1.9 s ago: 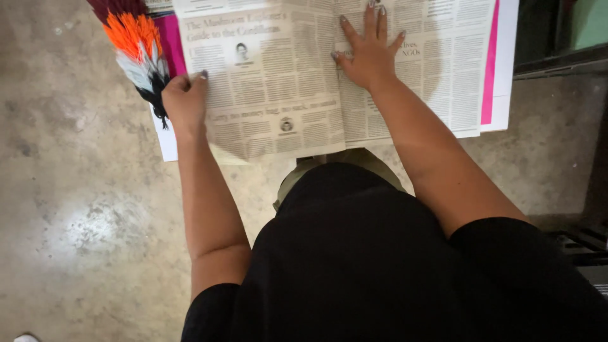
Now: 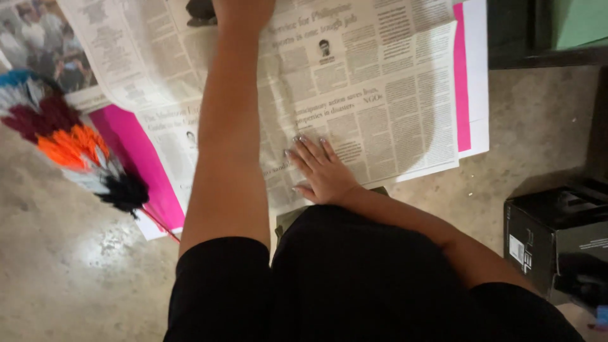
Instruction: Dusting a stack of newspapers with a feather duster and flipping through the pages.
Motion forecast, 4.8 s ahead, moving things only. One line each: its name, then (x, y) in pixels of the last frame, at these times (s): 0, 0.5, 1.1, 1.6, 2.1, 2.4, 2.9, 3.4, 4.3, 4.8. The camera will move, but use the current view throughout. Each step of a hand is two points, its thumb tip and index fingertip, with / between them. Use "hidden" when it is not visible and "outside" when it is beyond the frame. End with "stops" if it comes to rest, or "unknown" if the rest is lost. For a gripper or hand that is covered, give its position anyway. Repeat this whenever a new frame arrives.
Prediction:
multicolored feather duster: (93, 173) (93, 173) (93, 173) (93, 173) (68, 148) (167, 149) (332, 158) (416, 154) (444, 112) (420, 75)
open newspaper: (280, 85) (277, 110) (288, 133) (290, 129) (298, 136) stops
right hand: (296, 188)/(288, 152) (298, 189)/(289, 158) (304, 178)/(302, 147) (320, 165)/(324, 135) (294, 180)/(283, 155) (282, 200)/(277, 184) (358, 204)/(353, 193) (413, 209)/(415, 198) (432, 173)/(439, 163) (412, 142)/(414, 132)

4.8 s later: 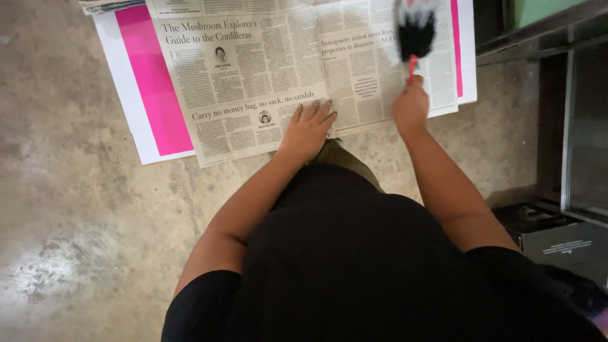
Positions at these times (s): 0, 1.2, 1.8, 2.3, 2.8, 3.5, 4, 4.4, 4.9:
multicolored feather duster: (416, 11) outside outside (405, 13) (332, 74) (325, 102) (300, 117) (298, 110) outside
open newspaper: (316, 52) (316, 52) (316, 52) (316, 52) (316, 52) (343, 65) (342, 70) (348, 60) (340, 44)
left hand: (325, 137)/(334, 116) (328, 128)/(335, 113) (324, 127)/(335, 115) (325, 127)/(330, 103) (320, 118)/(312, 105) (217, 121)/(219, 119) (217, 125)/(217, 119) (233, 124)/(227, 122) (218, 70)/(200, 62)
right hand: (406, 92)/(407, 85) (425, 19)/(429, 13) (413, 49)/(416, 40) (404, 79)/(405, 71) (357, 139)/(357, 130) (361, 162)/(358, 147) (350, 167)/(349, 157) (353, 156)/(348, 143) (366, 83)/(364, 71)

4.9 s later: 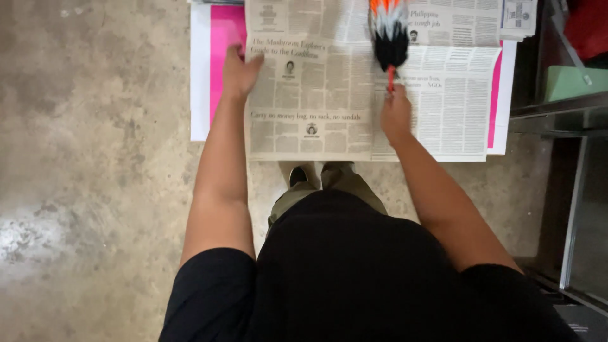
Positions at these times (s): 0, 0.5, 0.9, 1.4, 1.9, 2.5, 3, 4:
multicolored feather duster: (389, 21) outside outside (338, 36) (372, 1) (357, 52) (326, 94) (398, 81)
open newspaper: (371, 62) (371, 56) (370, 56) (370, 55) (366, 58) (370, 61) (369, 70) (357, 71)
left hand: (258, 60)/(242, 50) (245, 26)/(246, 31) (244, 27)/(247, 32) (246, 27)/(248, 30) (242, 26)/(244, 31) (252, 79)/(248, 85) (249, 84)/(246, 87) (236, 83)/(235, 84)
right hand: (387, 100)/(387, 90) (354, 62)/(355, 53) (352, 66)/(351, 56) (359, 114)/(360, 105) (376, 75)/(375, 68) (378, 129)/(378, 119) (368, 156)/(367, 146) (418, 152)/(417, 144)

